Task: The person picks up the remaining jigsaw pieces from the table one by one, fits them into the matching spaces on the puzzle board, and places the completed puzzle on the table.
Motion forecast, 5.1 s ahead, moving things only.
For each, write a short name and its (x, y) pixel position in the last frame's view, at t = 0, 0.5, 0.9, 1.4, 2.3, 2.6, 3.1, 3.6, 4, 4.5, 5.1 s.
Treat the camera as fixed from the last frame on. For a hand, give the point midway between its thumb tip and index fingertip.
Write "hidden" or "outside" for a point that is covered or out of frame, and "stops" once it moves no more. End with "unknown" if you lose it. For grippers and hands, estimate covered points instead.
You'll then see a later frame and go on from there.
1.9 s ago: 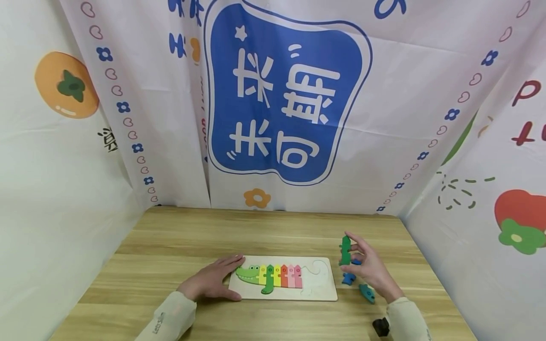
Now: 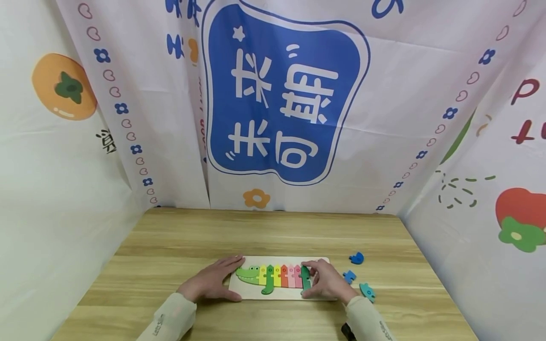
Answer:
teal puzzle piece: (367, 291) (367, 291) (367, 291) (367, 291) (367, 291) (365, 290) (357, 272) (356, 265) (357, 266) (365, 273) (364, 275)
right hand: (293, 278) (294, 278) (297, 281) (302, 275) (340, 278) (349, 287) (347, 272) (348, 262) (349, 264) (355, 273) (347, 273)

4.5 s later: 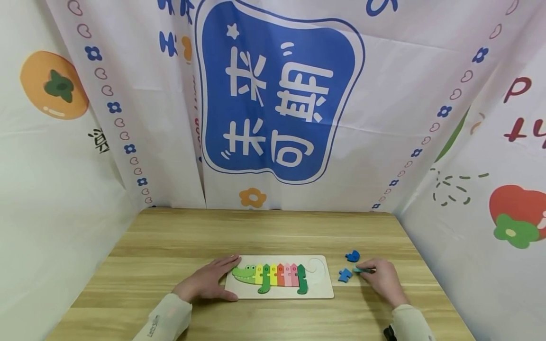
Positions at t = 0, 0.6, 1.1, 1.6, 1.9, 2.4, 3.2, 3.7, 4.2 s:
blue body puzzle piece: (345, 275) (345, 275) (344, 272) (340, 261) (339, 255) (341, 248) (318, 262) (310, 275) (309, 277)
right hand: (351, 271) (343, 271) (335, 273) (331, 262) (330, 256) (332, 243) (310, 260) (301, 273) (300, 275)

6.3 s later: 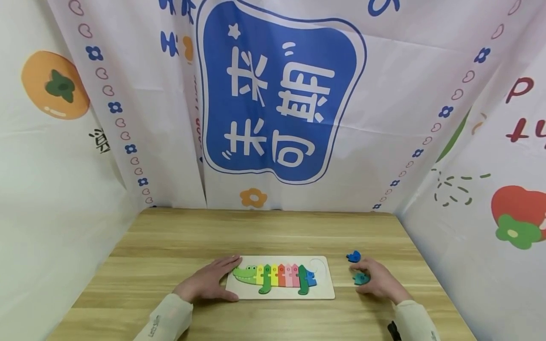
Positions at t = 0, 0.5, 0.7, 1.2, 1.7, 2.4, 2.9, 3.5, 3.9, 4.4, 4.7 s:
teal puzzle piece: (361, 278) (353, 275) (350, 271) (342, 263) (335, 257) (328, 256) (325, 257) (320, 271) stops
right hand: (344, 278) (343, 275) (341, 272) (332, 262) (325, 254) (321, 254) (318, 254) (312, 268) stops

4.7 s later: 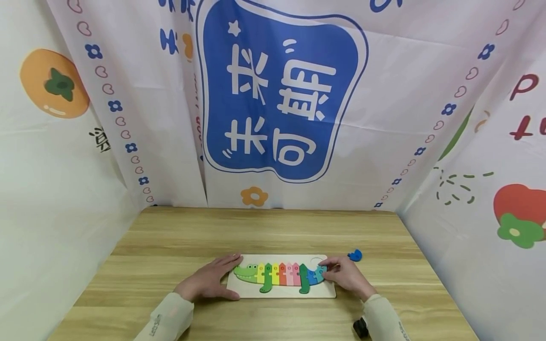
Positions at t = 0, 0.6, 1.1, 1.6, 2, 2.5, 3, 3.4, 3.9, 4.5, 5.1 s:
dark blue tail-tip puzzle piece: (355, 256) (355, 256) (355, 256) (355, 256) (355, 256) (357, 255) (339, 250) (336, 249) (339, 258) (334, 247) (325, 246)
right hand: (313, 270) (311, 273) (311, 273) (314, 274) (319, 277) (346, 251) (345, 258) (329, 248) (326, 261) (325, 243) (318, 245)

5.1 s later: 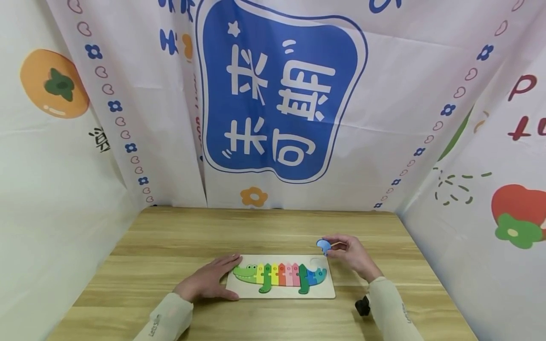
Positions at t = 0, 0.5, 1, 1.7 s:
dark blue tail-tip puzzle piece: (324, 246) (321, 247) (319, 257) (318, 262)
right hand: (317, 245) (315, 245) (312, 253) (311, 258)

